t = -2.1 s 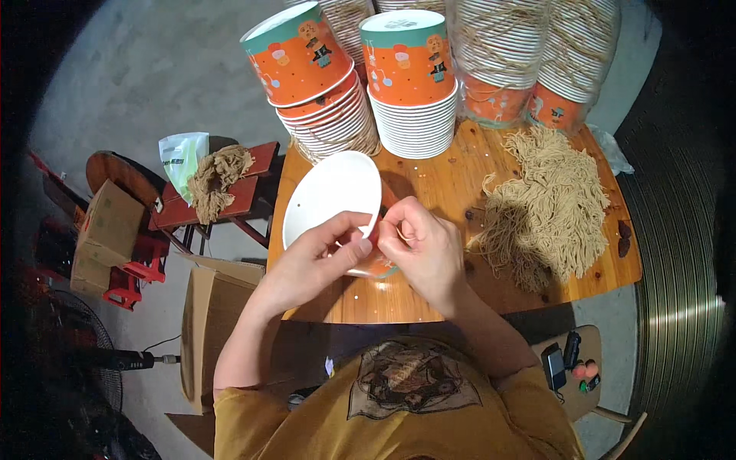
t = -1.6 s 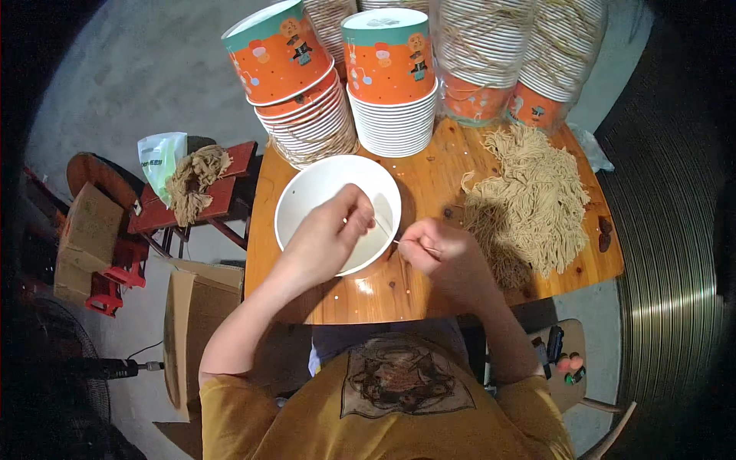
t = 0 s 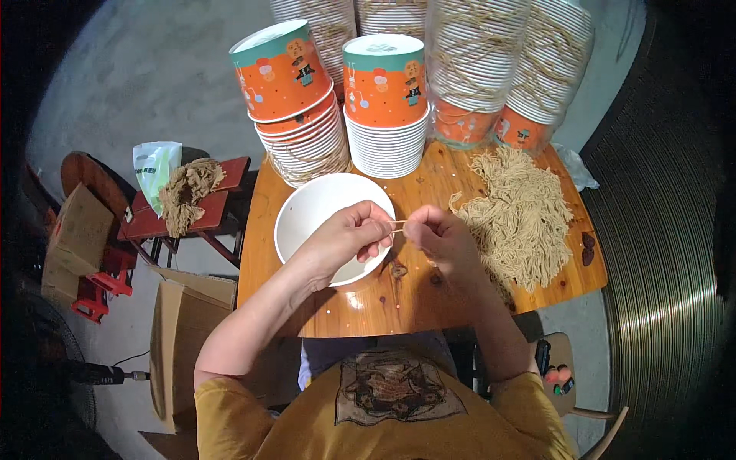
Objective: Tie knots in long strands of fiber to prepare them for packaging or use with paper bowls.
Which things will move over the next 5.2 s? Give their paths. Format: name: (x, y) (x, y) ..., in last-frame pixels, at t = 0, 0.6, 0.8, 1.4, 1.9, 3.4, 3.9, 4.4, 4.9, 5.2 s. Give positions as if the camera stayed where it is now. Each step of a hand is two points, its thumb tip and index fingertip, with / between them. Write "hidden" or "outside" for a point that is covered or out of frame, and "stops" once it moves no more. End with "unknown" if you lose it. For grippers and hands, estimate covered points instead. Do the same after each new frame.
left hand: (386, 226)/(389, 228) (385, 242)/(387, 227) (388, 243)/(389, 222) (400, 227)/(403, 205) (392, 233)/(403, 213) (392, 235)/(390, 230) (395, 238)/(395, 227) (394, 230)/(395, 218) (389, 235)/(384, 227) (390, 235)/(386, 227)

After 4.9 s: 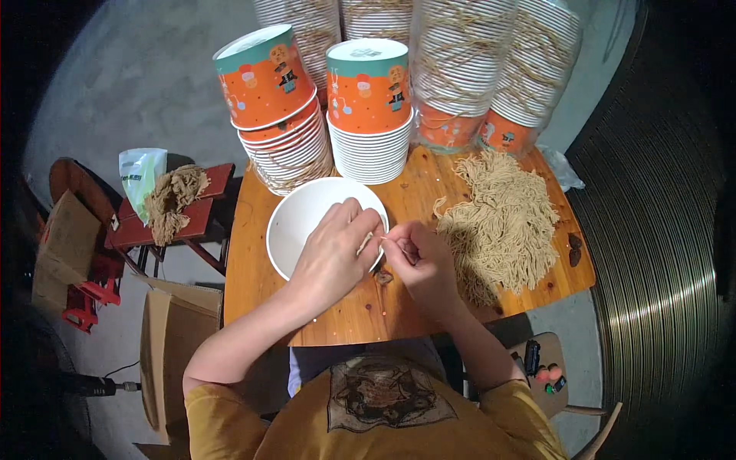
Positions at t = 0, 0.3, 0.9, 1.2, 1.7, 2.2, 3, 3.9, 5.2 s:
left hand: (375, 242)/(370, 234) (376, 241)/(372, 234) (373, 236)/(370, 232) (371, 239)/(370, 228) (378, 240)/(372, 235) (379, 234)/(374, 219) (379, 240)/(380, 218) (381, 241)/(378, 238) (382, 231)/(381, 230)
right hand: (388, 244)/(394, 242) (387, 244)/(393, 243) (388, 243)/(394, 243) (389, 242)/(395, 242) (388, 244)/(396, 242) (392, 237)/(398, 235) (394, 238)/(398, 231) (397, 227)/(395, 227) (399, 231)/(397, 230)

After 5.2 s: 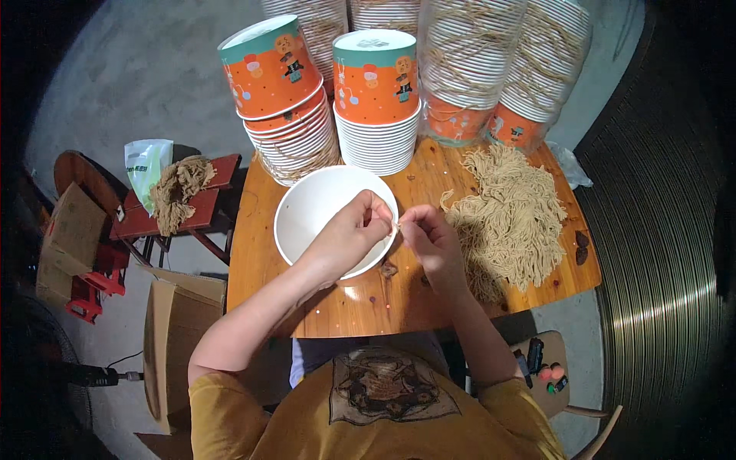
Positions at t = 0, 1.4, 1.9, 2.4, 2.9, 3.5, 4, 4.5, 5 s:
tan twine strand: (396, 227) (395, 230) (399, 234) (397, 237) (362, 244) (337, 220) (341, 232) (350, 233) (351, 237)
left hand: (387, 223)/(387, 222) (380, 230)/(375, 214) (380, 228)/(378, 217) (376, 232)/(373, 220) (310, 283)/(317, 271) (339, 248)/(336, 246) (350, 262)/(337, 264) (350, 282)/(339, 269) (346, 284)/(339, 272)
right hand: (405, 224)/(403, 222) (400, 236)/(405, 228) (407, 241)/(414, 230) (410, 238)/(413, 236) (375, 219)/(373, 212) (345, 221)/(340, 213) (338, 221)/(334, 215) (345, 208)/(345, 204) (349, 208)/(349, 205)

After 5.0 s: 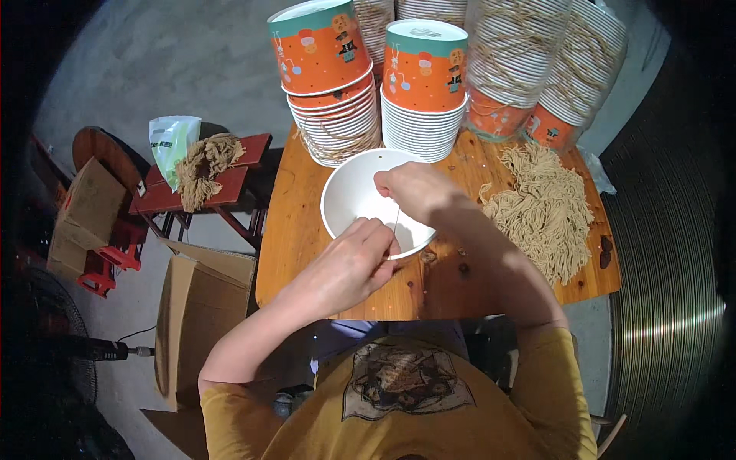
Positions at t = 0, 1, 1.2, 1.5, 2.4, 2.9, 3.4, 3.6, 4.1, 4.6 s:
orange paper bowl with white interior: (379, 205) (391, 208) (394, 206) (397, 206) (346, 204) stops
tan twine strand: (397, 220) (373, 231) (357, 216) (367, 232) (436, 150) (395, 216) (398, 215) (384, 220) (387, 215) (394, 213)
left hand: (392, 266)/(386, 253) (329, 243)/(343, 230) (325, 218)/(333, 202) (342, 214)/(337, 205) (324, 167)/(331, 163) (422, 294)/(437, 265) (408, 307)/(405, 297) (406, 307)/(396, 299) (381, 292)/(372, 296) (357, 262)/(362, 245)
right hand: (394, 191)/(393, 189) (395, 223)/(391, 221) (385, 238)/(387, 238) (389, 237)/(394, 234) (545, 163)/(525, 141) (422, 265)/(414, 251) (428, 276)/(417, 254) (402, 300)/(390, 275) (398, 292)/(400, 281) (387, 267)/(397, 265)

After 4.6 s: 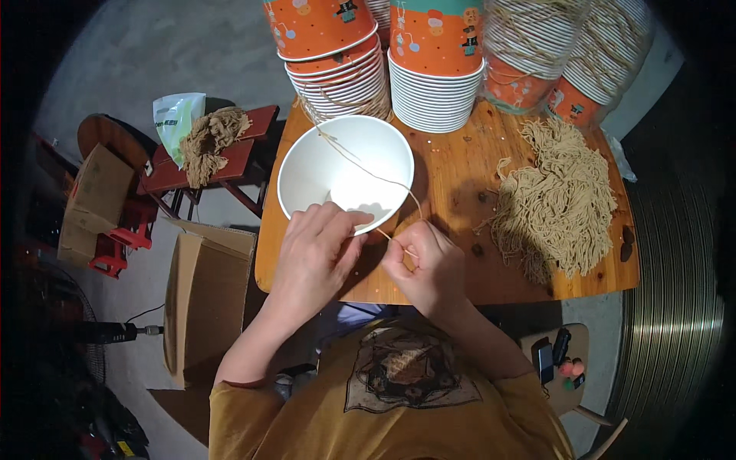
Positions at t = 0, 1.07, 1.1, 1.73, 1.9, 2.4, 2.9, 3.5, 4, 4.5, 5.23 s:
orange paper bowl with white interior: (346, 178) (349, 179) (350, 179) (349, 176) (351, 178) (349, 176) (349, 181) (355, 180) (356, 183) (358, 182) (366, 180)
tan twine strand: (401, 186) (406, 180) (407, 180) (403, 177) (403, 178) (403, 175) (363, 169) (355, 164) (352, 165) (351, 164) (426, 175)
left hand: (358, 240)/(364, 222) (376, 213)/(380, 205) (376, 211)/(380, 203) (381, 202)/(370, 212) (383, 204)/(367, 214) (385, 192)/(381, 201) (396, 190)/(399, 202) (401, 192)/(405, 196) (405, 196)/(409, 194) (413, 194)/(420, 191) (426, 187)/(432, 187)
right hand: (393, 247)/(404, 246) (389, 231)/(399, 233) (389, 231)/(400, 233) (389, 231)/(400, 230) (390, 231)/(400, 229) (394, 232)/(401, 228) (397, 200)/(405, 194) (392, 192)/(396, 186) (396, 189)/(401, 181) (400, 190)/(405, 183) (445, 187)/(447, 173)

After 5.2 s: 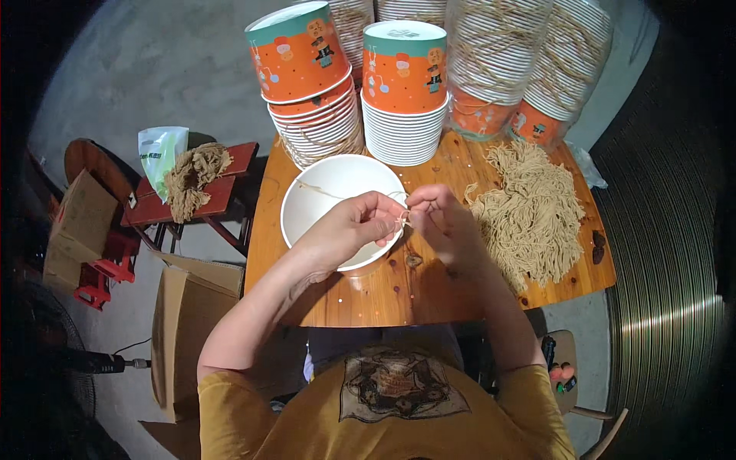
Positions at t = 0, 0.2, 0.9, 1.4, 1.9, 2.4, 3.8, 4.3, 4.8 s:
tan twine strand: (397, 207) (401, 206) (386, 199) (349, 205) (401, 207) (402, 209) (394, 218) (399, 212) (400, 210)
left hand: (397, 218)/(403, 217) (393, 216)/(400, 216) (403, 223)/(404, 227) (411, 227)/(413, 233) (406, 221)/(412, 232) (409, 222)/(415, 232) (400, 237)/(403, 217) (397, 216)/(396, 194) (397, 220)/(395, 193)
right hand: (415, 216)/(415, 203) (415, 213)/(416, 201) (405, 195)/(401, 186) (400, 197)/(394, 188) (413, 235)/(421, 221) (416, 233)/(421, 225) (426, 221)/(420, 212) (412, 226)/(411, 216) (412, 220)/(410, 218)

